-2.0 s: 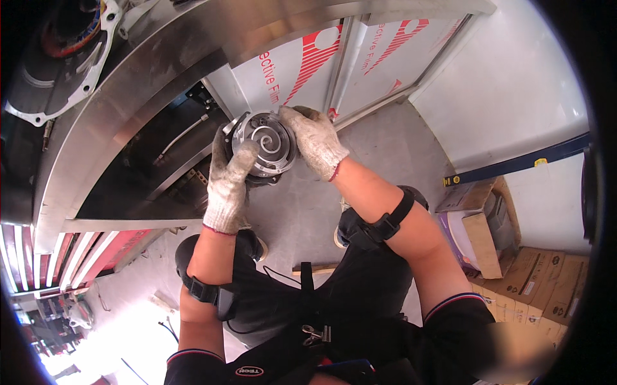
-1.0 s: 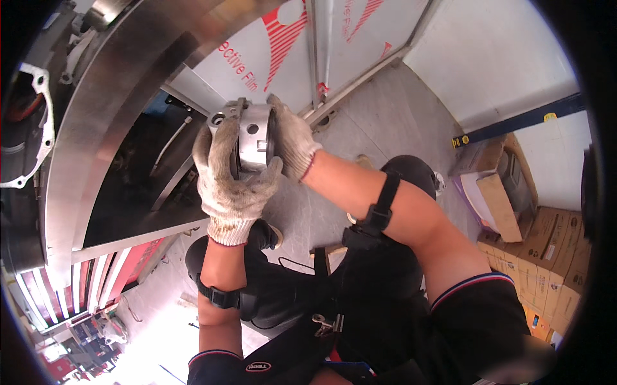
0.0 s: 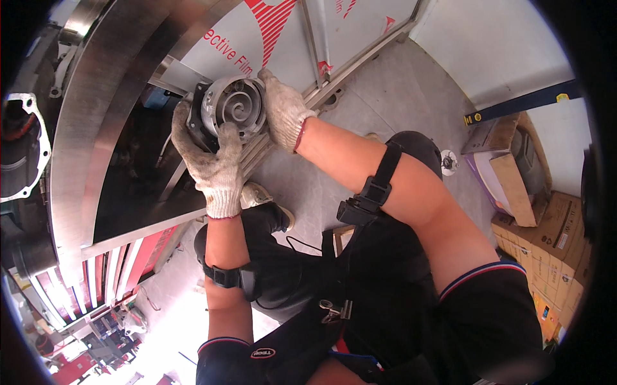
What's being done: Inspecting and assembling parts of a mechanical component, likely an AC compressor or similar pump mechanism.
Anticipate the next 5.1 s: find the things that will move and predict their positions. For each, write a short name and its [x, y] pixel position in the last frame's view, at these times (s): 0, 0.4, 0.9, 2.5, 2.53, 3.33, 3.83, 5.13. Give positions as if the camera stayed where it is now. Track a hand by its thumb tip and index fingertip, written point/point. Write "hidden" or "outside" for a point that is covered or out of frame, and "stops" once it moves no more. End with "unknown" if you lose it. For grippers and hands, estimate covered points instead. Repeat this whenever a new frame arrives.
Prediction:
silver spiral scroll plate: [237, 107] [222, 113] [219, 117] [245, 109] [247, 108] [246, 110] stops
aluminum compressor end cover: [207, 119] [222, 146] [230, 144] [251, 143] [254, 144] [249, 147] [231, 138] [228, 137]
black ring gasket: [200, 116] [231, 150] [239, 148] [253, 149] [255, 149] [248, 152] [218, 135] [216, 129]
red and black screwdriver: hidden hidden outside outside outside hidden [331, 98] [345, 80]
left hand: [231, 123]/[182, 107] [202, 131]/[187, 113] [192, 135]/[192, 111] [215, 130]/[207, 105] [216, 130]/[208, 104] [220, 133]/[205, 106] [218, 131]/[202, 103] [233, 130]/[209, 101]
right hand: [263, 72]/[254, 90] [257, 61]/[250, 90] [289, 44]/[274, 67] unknown

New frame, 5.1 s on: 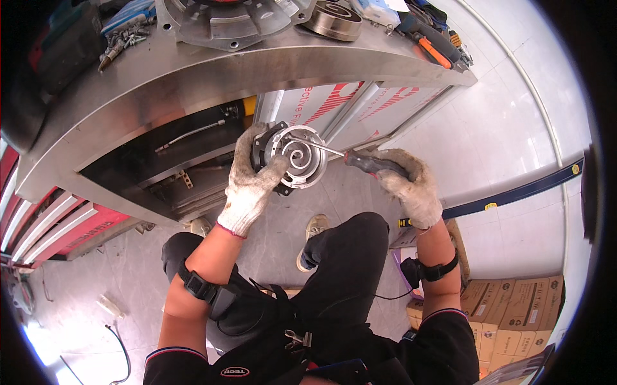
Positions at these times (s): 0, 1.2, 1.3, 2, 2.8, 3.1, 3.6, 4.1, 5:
silver spiral scroll plate: [296, 155] [298, 162] [298, 161] [301, 164] [305, 168] [299, 166] stops
aluminum compressor end cover: [270, 164] [273, 169] [272, 168] [277, 170] [281, 171] [273, 168] [278, 173] [280, 175] [281, 177]
black ring gasket: [264, 152] [267, 157] [267, 157] [271, 163] [274, 162] [267, 158] [271, 170] [276, 170] [276, 177]
red and black screwdriver: [373, 165] [373, 148] [373, 149] [371, 137] [372, 142] [369, 150] [374, 148] [446, 96] hidden
left hand: [284, 160]/[267, 129] [285, 163]/[271, 134] [284, 163]/[270, 134] [284, 162]/[273, 136] [291, 168]/[281, 137] [288, 168]/[277, 136] [283, 162]/[275, 134] [280, 167]/[276, 137] [281, 163]/[273, 133]
right hand: [381, 178]/[375, 160] [382, 164]/[379, 139] [380, 164]/[377, 138] [379, 151]/[370, 125] [390, 150]/[375, 120] [382, 162]/[373, 137] [387, 158]/[374, 140] [460, 110]/[446, 90] [385, 22]/[394, 8]

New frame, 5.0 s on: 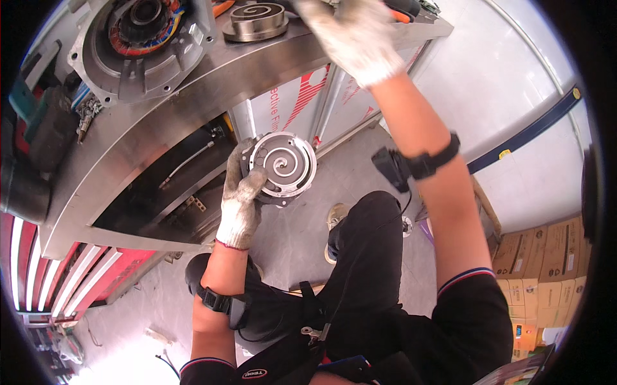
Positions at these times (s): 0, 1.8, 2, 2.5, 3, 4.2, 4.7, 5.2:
silver spiral scroll plate: [282, 165] [317, 122] [319, 121] [316, 123] [289, 149] [333, 125] stops
aluminum compressor end cover: [268, 183] [260, 163] [260, 164] [261, 165] [268, 181] [259, 161] stops
black ring gasket: [263, 184] [291, 131] [292, 129] [288, 132] [255, 141] [260, 150] [260, 150] [266, 152]
left hand: [261, 171]/[252, 143] [236, 160]/[224, 140] [224, 159]/[223, 143] [226, 159]/[227, 144] [246, 159]/[238, 145] [243, 165]/[224, 147] [243, 166]/[224, 149] [251, 168]/[231, 150]
right hand: [301, 3]/outside [323, 124]/[317, 111] [338, 115]/[323, 106] [336, 113]/[320, 106] [310, 132]/[294, 127] [374, 102]/[320, 100] stops

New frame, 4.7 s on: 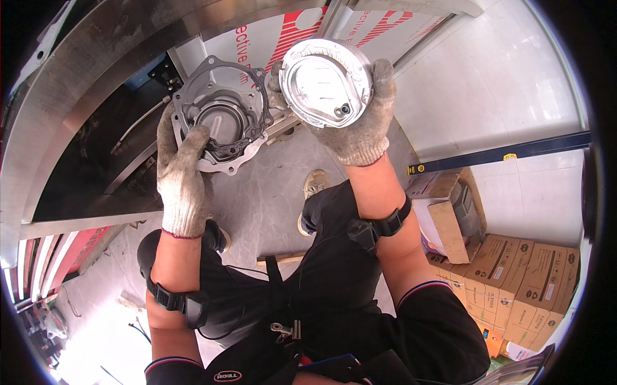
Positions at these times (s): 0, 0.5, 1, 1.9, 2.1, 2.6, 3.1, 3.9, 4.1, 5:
silver spiral scroll plate: [325, 83] [324, 83] [264, 115] [248, 117] [246, 116] [272, 106] [338, 74] [359, 81] [331, 85] [309, 76]
aluminum compressor end cover: [221, 122] [227, 124] [240, 153] [224, 154] [224, 153] [237, 137] [234, 127] [236, 129] stops
black ring gasket: [223, 108] [231, 111] [228, 112] [213, 95] [211, 95] [233, 114] [237, 113] [237, 115] stops
left hand: [197, 130]/[179, 105] [209, 132]/[188, 106] [229, 133]/[217, 107] [211, 134]/[198, 103] [211, 133]/[196, 103] [223, 133]/[206, 105] [211, 128]/[193, 104] [215, 131]/[199, 105] stops
right hand: [400, 63]/[310, 45] [395, 62]/[314, 44] [250, 155]/[264, 74] [254, 173]/[274, 64] [248, 175]/[268, 66] [264, 129]/[272, 66] [387, 64]/[322, 41] [407, 67]/[335, 38] [389, 64]/[317, 43] [331, 65]/[304, 58]

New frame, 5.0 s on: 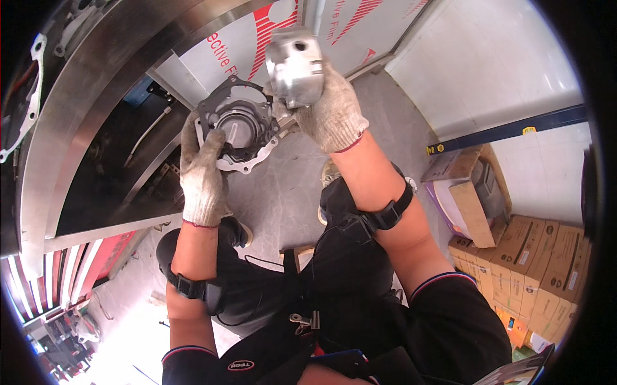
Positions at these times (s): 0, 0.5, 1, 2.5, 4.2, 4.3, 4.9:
silver spiral scroll plate: [295, 67] [235, 115] [238, 119] [308, 61] [307, 99] [305, 100] [288, 88]
aluminum compressor end cover: [238, 129] [252, 151] [242, 152] [229, 127] [258, 137] [258, 137] [252, 136]
black ring gasket: [238, 117] [261, 143] [237, 131] [229, 115] [260, 127] stops
left hand: [217, 133]/[201, 112] [220, 129]/[210, 113] [216, 127]/[204, 109] [203, 132]/[190, 115] [244, 133]/[232, 107] [243, 133]/[232, 107] [234, 129]/[226, 107]
right hand: [314, 52]/[287, 51] [266, 72]/[263, 75] [253, 103]/[256, 81] [361, 38]/[299, 40] [376, 60]/[286, 40] [367, 64]/[281, 42] [310, 76]/[290, 46]

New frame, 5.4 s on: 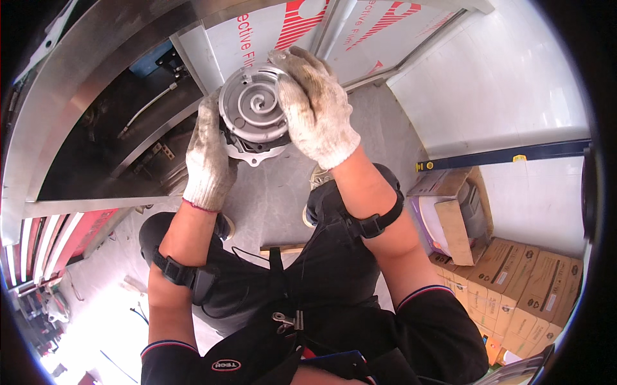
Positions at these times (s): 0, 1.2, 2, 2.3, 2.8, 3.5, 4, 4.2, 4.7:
silver spiral scroll plate: [256, 102] [183, 126] [251, 107] [250, 123] [239, 128] [227, 133] [360, 82] [439, 155] [386, 235]
aluminum compressor end cover: [255, 144] [206, 148] [239, 141] [244, 153] [240, 149] [224, 154] [339, 91] [425, 160] [380, 238]
black ring gasket: [255, 138] [283, 37] [289, 113] [289, 111] [273, 111] [269, 132] [373, 129] [435, 181] [380, 253]
left hand: [202, 100]/[228, 93] [213, 139]/[210, 114] [208, 102]/[217, 85] [227, 110]/[223, 94] [218, 109]/[219, 111] [155, 99]/[182, 94] [165, 82]/[191, 79] [179, 93]/[199, 96] [196, 116]/[204, 128]
right hand: [280, 87]/[283, 58] [295, 64]/[293, 70] [273, 91]/[266, 99] [269, 103]/[264, 101] [270, 101]/[268, 93] [230, 127]/[250, 118] [383, 94]/[361, 78] [451, 166]/[440, 158] [390, 237]/[383, 241]

